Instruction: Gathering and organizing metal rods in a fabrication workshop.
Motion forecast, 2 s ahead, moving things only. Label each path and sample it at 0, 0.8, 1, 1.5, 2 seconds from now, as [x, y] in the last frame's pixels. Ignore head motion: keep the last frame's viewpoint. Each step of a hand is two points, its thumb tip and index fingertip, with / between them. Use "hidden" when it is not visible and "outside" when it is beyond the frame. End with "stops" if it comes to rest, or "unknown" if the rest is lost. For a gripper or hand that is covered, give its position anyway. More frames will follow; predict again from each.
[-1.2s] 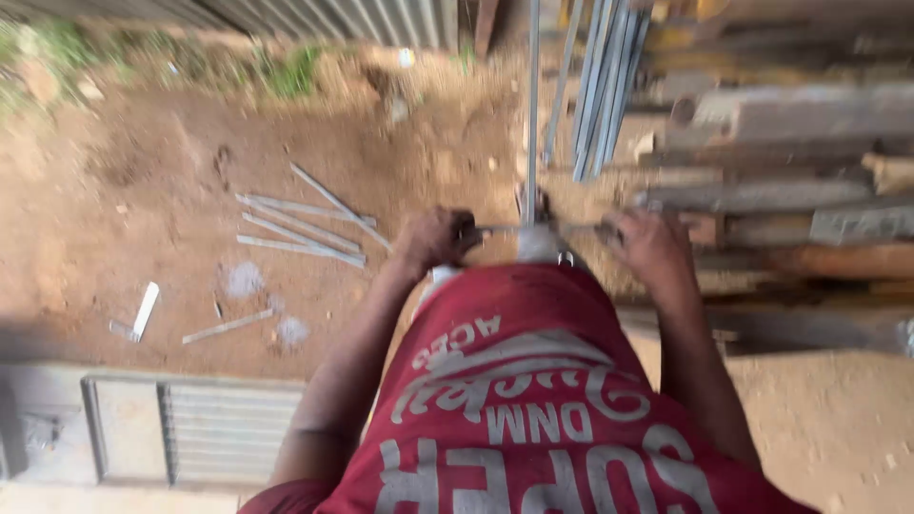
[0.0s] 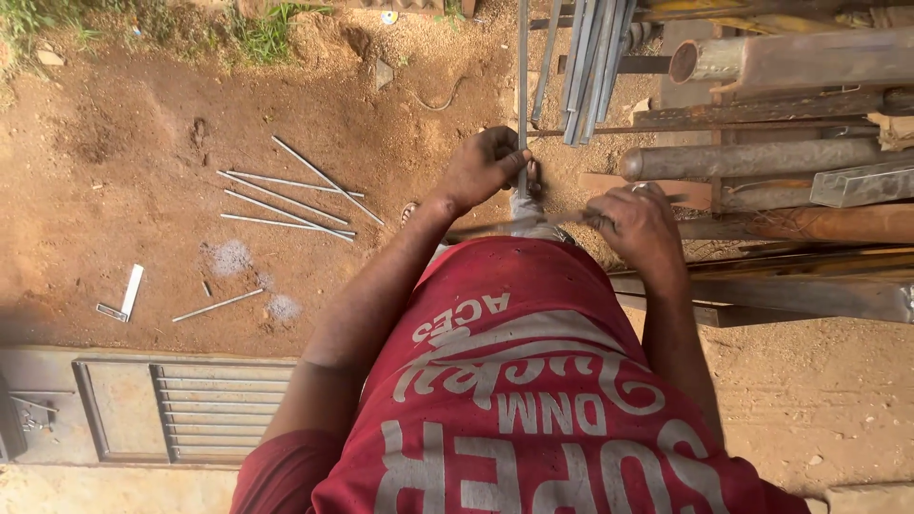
thin gray metal rod: [523, 94] [512, 88] [539, 110] [506, 107] [304, 199]
hand saw with thin metal blade: [546, 221] [555, 217] [572, 220] [561, 204] [558, 205]
left hand: [527, 152]/[520, 156] [520, 153]/[518, 138] [546, 173]/[534, 141] [519, 176]/[515, 177] [358, 241]/[355, 252]
right hand: [585, 216]/[590, 214] [583, 224]/[593, 221] [587, 221]/[598, 218] [593, 210]/[600, 201] [601, 220]/[611, 209]

